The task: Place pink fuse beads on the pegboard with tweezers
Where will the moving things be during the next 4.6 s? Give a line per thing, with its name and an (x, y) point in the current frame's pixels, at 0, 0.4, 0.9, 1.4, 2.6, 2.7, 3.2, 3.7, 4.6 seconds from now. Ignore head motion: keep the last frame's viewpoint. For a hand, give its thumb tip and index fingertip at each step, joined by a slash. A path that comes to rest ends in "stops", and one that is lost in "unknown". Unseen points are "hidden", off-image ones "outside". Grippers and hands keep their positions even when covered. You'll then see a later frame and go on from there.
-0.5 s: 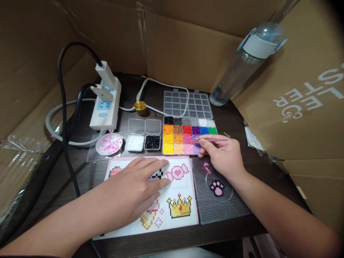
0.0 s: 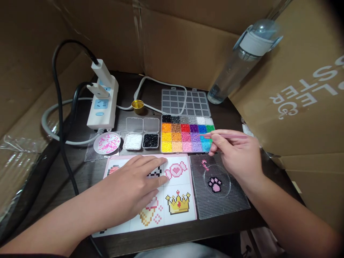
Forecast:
pink tweezers: (223, 136) (236, 162) (234, 167) (236, 167) (237, 166) (235, 166) (236, 166) (236, 165) (208, 137)
right hand: (208, 134)/(206, 136) (227, 160)/(222, 161) (224, 165)/(219, 166) (224, 165)/(221, 170) (223, 163)/(221, 166) (223, 163)/(221, 168) (225, 164)/(221, 167) (226, 164)/(221, 165) (194, 136)/(193, 137)

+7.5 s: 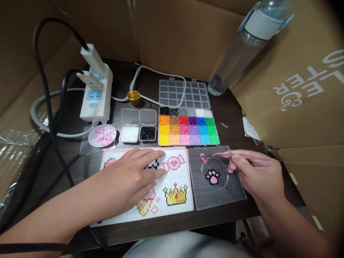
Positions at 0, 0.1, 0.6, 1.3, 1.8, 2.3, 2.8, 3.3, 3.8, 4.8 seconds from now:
pink tweezers: (239, 156) (238, 157) (235, 161) stops
right hand: (229, 153)/(223, 156) (227, 154)/(222, 156) (223, 159)/(218, 159) (223, 158)/(217, 158) (222, 159)/(217, 158) (220, 158)/(216, 159) (221, 157)/(217, 158) (220, 156)/(221, 167) (224, 157)/(217, 158) (224, 158)/(218, 160)

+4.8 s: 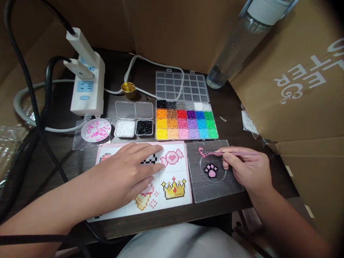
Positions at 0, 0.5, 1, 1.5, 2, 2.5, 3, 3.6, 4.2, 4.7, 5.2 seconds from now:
pink tweezers: (232, 153) (231, 153) (232, 154) (234, 153) (235, 153) (238, 151) (210, 124) (204, 123) (206, 124) (221, 122) (232, 149)
right hand: (221, 152)/(215, 154) (221, 151)/(216, 153) (221, 152)/(215, 152) (224, 151)/(221, 153) (225, 151)/(223, 154) (227, 148)/(223, 149) (193, 121)/(191, 123) (190, 121)/(188, 124) (192, 121)/(190, 125) (207, 117)/(204, 122) (219, 145)/(215, 151)

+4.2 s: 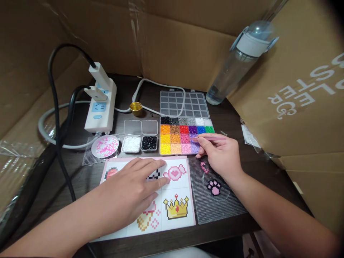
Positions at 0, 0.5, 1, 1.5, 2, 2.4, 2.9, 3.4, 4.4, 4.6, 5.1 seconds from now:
pink tweezers: (209, 139) (223, 138) (235, 164) (234, 164) (234, 165) (234, 166) (235, 166) (245, 156) (209, 140) stops
right hand: (195, 136)/(193, 140) (209, 133)/(206, 137) (223, 160)/(219, 166) (223, 160)/(220, 169) (222, 161)/(219, 166) (222, 164)/(218, 165) (224, 164)/(221, 169) (228, 153)/(226, 153) (195, 137)/(193, 140) stops

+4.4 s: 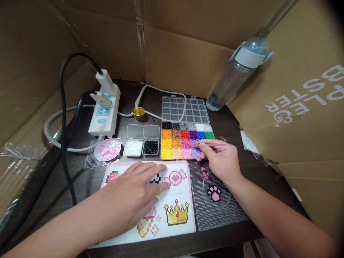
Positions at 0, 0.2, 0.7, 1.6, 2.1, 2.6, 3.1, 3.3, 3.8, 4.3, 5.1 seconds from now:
pink tweezers: (210, 145) (209, 145) (209, 144) (210, 143) (210, 143) (210, 143) (217, 142) (232, 147) (235, 171) (233, 171) (242, 158)
right hand: (196, 142)/(194, 145) (196, 142)/(194, 146) (195, 141)/(194, 145) (195, 140)/(194, 144) (197, 140)/(195, 143) (197, 140)/(194, 144) (201, 139)/(200, 142) (216, 143)/(213, 146) (223, 167)/(219, 168) (221, 168)/(217, 169) (229, 155)/(226, 156)

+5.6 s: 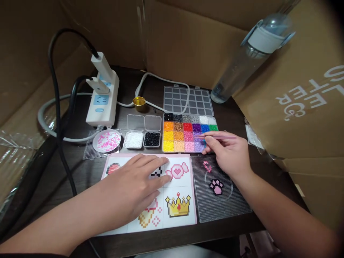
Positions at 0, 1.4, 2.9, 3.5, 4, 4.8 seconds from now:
pink tweezers: (216, 137) (213, 138) (239, 167) (239, 169) stops
right hand: (200, 134)/(200, 137) (201, 136)/(198, 138) (227, 165)/(222, 165) (226, 166)/(223, 165) stops

